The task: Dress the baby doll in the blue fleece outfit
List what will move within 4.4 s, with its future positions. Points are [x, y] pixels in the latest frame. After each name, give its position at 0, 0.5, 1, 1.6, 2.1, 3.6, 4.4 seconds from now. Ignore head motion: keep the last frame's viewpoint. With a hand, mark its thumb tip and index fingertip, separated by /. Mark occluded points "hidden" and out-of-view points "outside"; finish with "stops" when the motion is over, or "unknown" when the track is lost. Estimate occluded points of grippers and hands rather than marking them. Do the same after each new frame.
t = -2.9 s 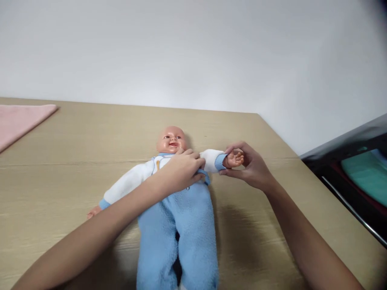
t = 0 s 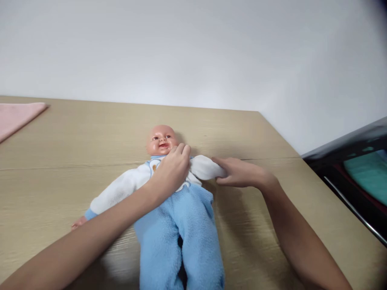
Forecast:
left hand: [185, 158]/[191, 158] [211, 195]/[204, 191] [208, 180]/[206, 174] [140, 194]/[139, 193] [138, 200]/[140, 200] [140, 184]/[140, 187] [211, 171]/[213, 163]
right hand: [217, 180]/[207, 170] [213, 177]/[206, 162] [210, 176]/[203, 180] [204, 178]/[206, 181] [200, 178]/[203, 180] [195, 178]/[198, 183] [216, 179]/[221, 176]

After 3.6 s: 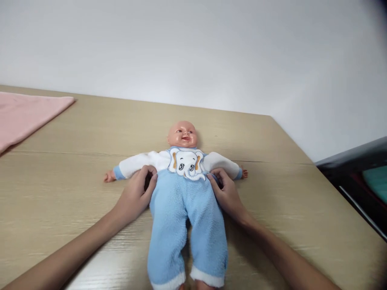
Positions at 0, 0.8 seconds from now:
left hand: [157, 174]/[156, 177] [222, 170]/[225, 162]
right hand: [208, 174]/[210, 179] [228, 177]/[233, 175]

